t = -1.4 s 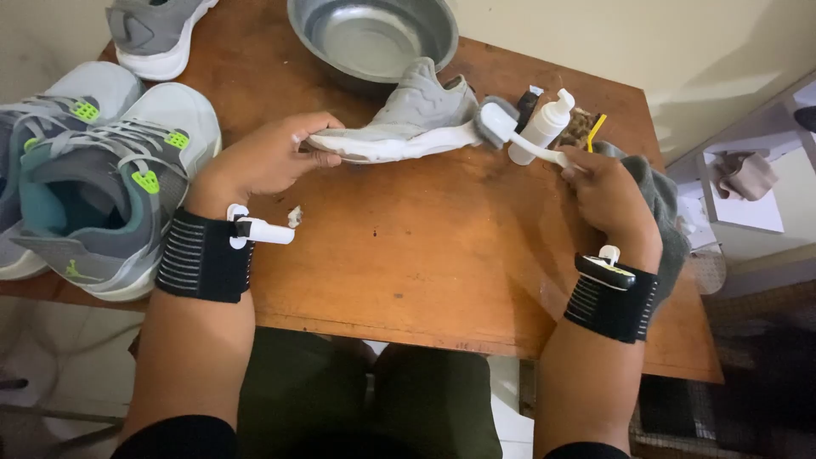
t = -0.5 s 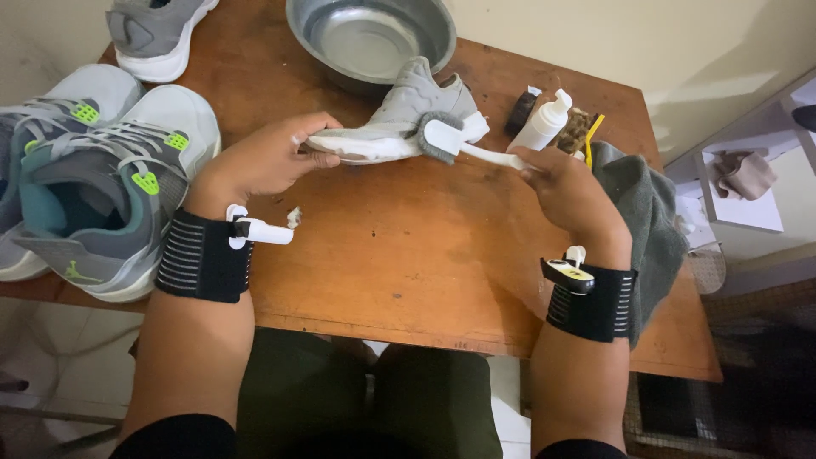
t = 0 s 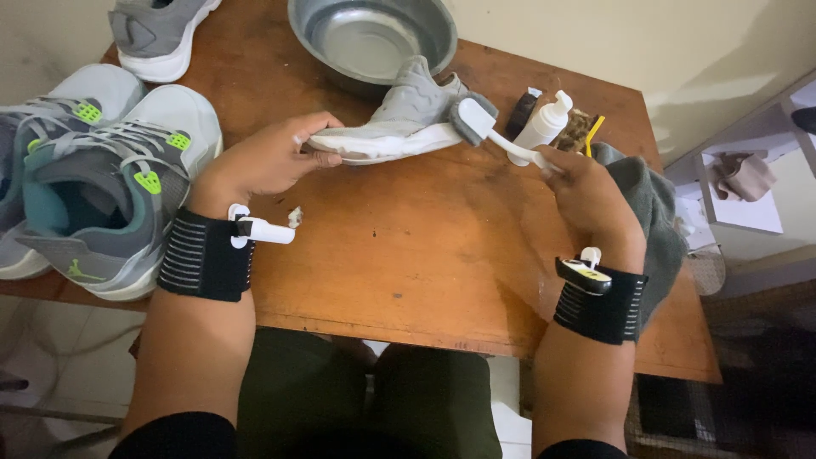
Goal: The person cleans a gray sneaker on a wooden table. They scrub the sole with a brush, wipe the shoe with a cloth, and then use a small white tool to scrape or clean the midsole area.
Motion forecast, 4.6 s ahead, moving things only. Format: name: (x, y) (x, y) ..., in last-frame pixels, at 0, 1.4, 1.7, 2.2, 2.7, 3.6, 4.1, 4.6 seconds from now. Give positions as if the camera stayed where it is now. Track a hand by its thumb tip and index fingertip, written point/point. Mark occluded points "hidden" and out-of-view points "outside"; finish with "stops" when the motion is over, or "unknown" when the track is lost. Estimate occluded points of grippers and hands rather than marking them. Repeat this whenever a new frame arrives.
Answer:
white-handled scrub brush with gray head: (510, 147) (511, 148) (530, 146) (530, 147) (487, 154) (412, 158) (470, 156) (538, 143)
right hand: (541, 172)/(527, 146) (532, 154)/(531, 146) (544, 153)/(544, 149) (549, 158)/(548, 150) (520, 169)/(519, 153) (450, 171)/(444, 152) (498, 170)/(501, 154) (560, 155)/(564, 146)

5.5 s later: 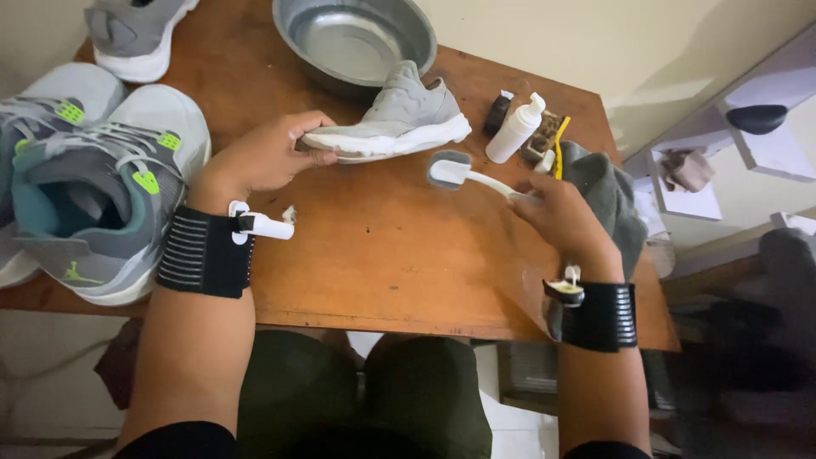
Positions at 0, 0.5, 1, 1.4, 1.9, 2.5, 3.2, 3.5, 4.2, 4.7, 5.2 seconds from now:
gray sneaker with white sole: (391, 122) (392, 122) (392, 122) (391, 120) (393, 123) (395, 123) (392, 122) (391, 121) (391, 116) (390, 111) (401, 108)
white-handled scrub brush with gray head: (488, 182) (511, 210) (521, 193) stops
gray cloth: (612, 210) (612, 210) (597, 247) (691, 196) (540, 231) (483, 174) (478, 149) (474, 152) (443, 148) (401, 148) (383, 151)
right hand: (510, 204)/(512, 189) (520, 224)/(523, 210) (595, 231)/(617, 230) (754, 219)/(747, 227) (552, 184)/(558, 182) (473, 137)/(479, 112) (448, 164)/(449, 132) (436, 166)/(436, 135) (414, 168)/(405, 139) (386, 173)/(375, 139) (382, 184)/(356, 150)

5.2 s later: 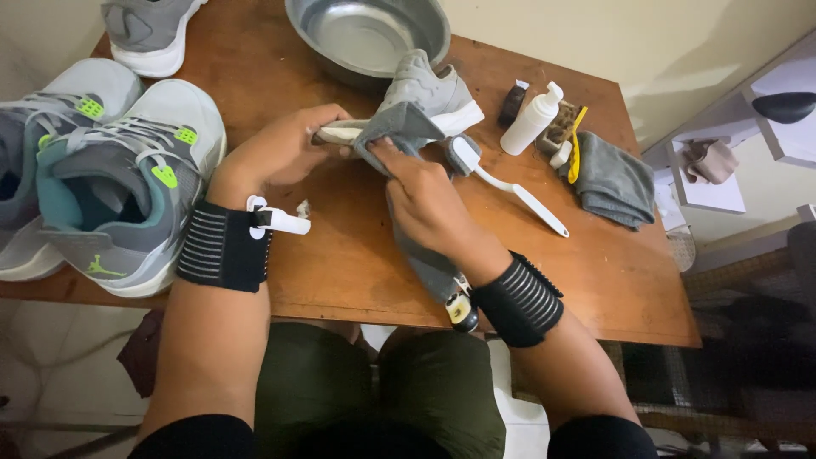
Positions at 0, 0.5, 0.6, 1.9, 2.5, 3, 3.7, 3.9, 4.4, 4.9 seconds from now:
gray sneaker with white sole: (416, 99) (403, 99) (401, 96) (416, 100) (412, 108) (409, 113) (402, 115) (395, 115) (393, 119) (403, 120)
gray cloth: (405, 143) (433, 180) (453, 160) (340, 113) (386, 152) (415, 177) (461, 155) (435, 136) (419, 188) (503, 130)
left hand: (354, 156)/(352, 135) (354, 151)/(352, 136) (355, 154)/(352, 136) (343, 145)/(339, 137) (351, 165)/(359, 157) (355, 162)/(344, 158) (356, 162)/(357, 149) (355, 162)/(357, 151) (353, 161)/(355, 149) (348, 161)/(350, 147)
right hand: (397, 177)/(371, 142) (474, 143)/(473, 111) (508, 133)/(505, 98) (350, 169)/(320, 148) (394, 185)/(365, 169) (420, 179)/(395, 171) (504, 138)/(505, 94) (441, 166)/(417, 132) (445, 153)/(427, 135) (528, 126)/(529, 96)

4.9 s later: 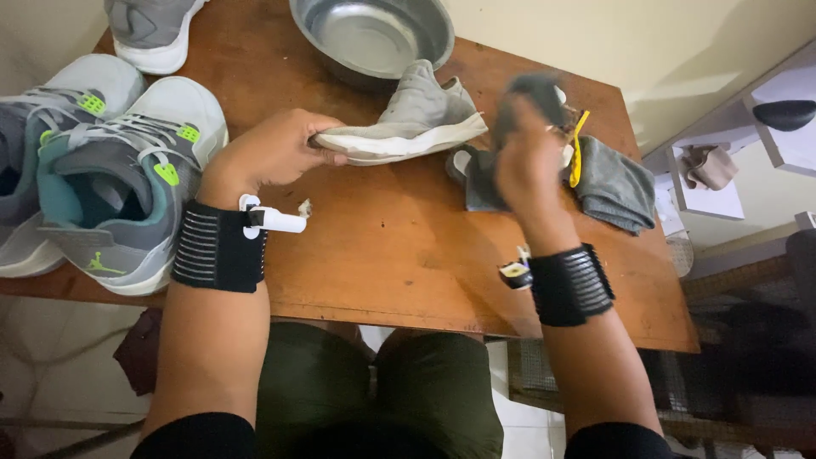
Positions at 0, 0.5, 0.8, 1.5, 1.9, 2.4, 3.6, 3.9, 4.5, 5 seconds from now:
gray sneaker with white sole: (407, 122) (402, 120) (403, 120) (408, 119) (418, 129) (402, 128) (379, 125) (375, 115) (374, 114) (361, 119)
gray cloth: (507, 134) (457, 137) (453, 160) (598, 217) (615, 206) stops
white foam pump bottle: (537, 123) (537, 123) (537, 123) (537, 123) (537, 123) (537, 123) (537, 123) (537, 123) (528, 115) (428, 180)
left hand: (352, 162)/(354, 148) (355, 159)/(355, 146) (350, 156)/(351, 143) (346, 151)/(352, 135) (347, 156)/(356, 139) (316, 140)/(341, 124) (361, 180)/(373, 111) (360, 169)/(364, 96) (361, 169)/(365, 98) (352, 170)/(362, 101)
right hand: (530, 130)/(532, 100) (425, 171)/(410, 140) (478, 149)/(469, 118) (623, 172)/(618, 187) (524, 160)/(524, 138) (472, 144)/(468, 126) (397, 115)/(394, 81) (535, 87)/(592, 53) (535, 107)/(554, 75) (407, 185)/(407, 140)

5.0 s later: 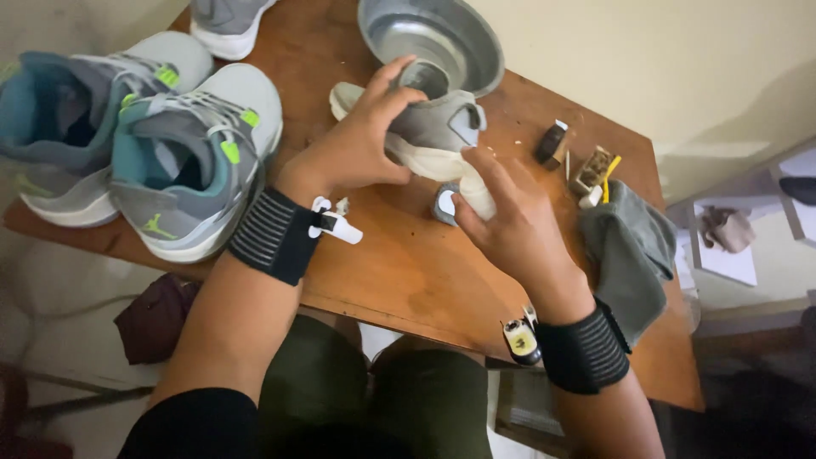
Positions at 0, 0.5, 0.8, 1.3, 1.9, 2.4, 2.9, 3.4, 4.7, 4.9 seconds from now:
gray sneaker with white sole: (423, 128) (427, 129) (425, 125) (430, 121) (435, 116) (439, 118) (436, 119) (437, 121) (434, 123) (432, 127)
gray cloth: (630, 252) (630, 252) (630, 252) (630, 252) (630, 252) (630, 252) (617, 242) (639, 247) stops
white foam pump bottle: (478, 194) (467, 193) (486, 191) (511, 190) (612, 173) (590, 166) (588, 157) stops
small white cleaning sponge: (590, 198) (590, 198) (590, 198) (590, 198) (590, 198) (590, 198) (590, 198) hidden (473, 154) (489, 143)
right hand: (457, 196)/(466, 153) (453, 190)/(457, 154) (468, 187)/(474, 143) (485, 192)/(496, 153) (600, 156)/(630, 120) (569, 165)/(605, 142) (623, 187)/(612, 188) (591, 201)/(602, 195) (483, 159)/(472, 154) (504, 149)/(496, 141)

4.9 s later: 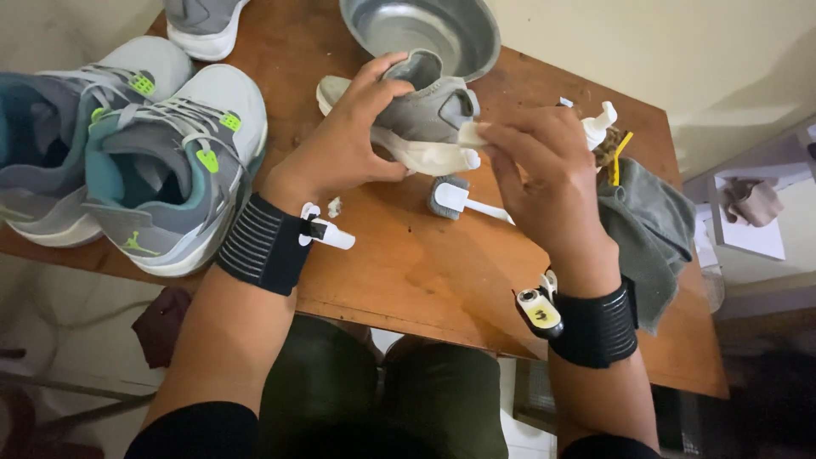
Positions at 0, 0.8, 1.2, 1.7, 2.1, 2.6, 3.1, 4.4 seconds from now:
gray sneaker with white sole: (414, 119) (415, 117) (417, 120) (430, 125) (445, 123) stops
small white cleaning sponge: (472, 134) (462, 143) (467, 145) (459, 166) (485, 158) (512, 149) (507, 149) (497, 151)
left hand: (407, 168)/(417, 99) (404, 169)/(415, 99) (405, 169)/(418, 105) (414, 174)/(434, 102) (436, 170)/(452, 94) (441, 168)/(452, 95) (437, 166)/(453, 95) (427, 163)/(420, 119)
right hand: (491, 138)/(481, 130) (484, 135)/(469, 142) (495, 133)/(476, 140) (490, 161)/(468, 170) (508, 157)/(495, 161) (526, 147)/(519, 149) (527, 147)/(515, 149) (519, 150)/(495, 151)

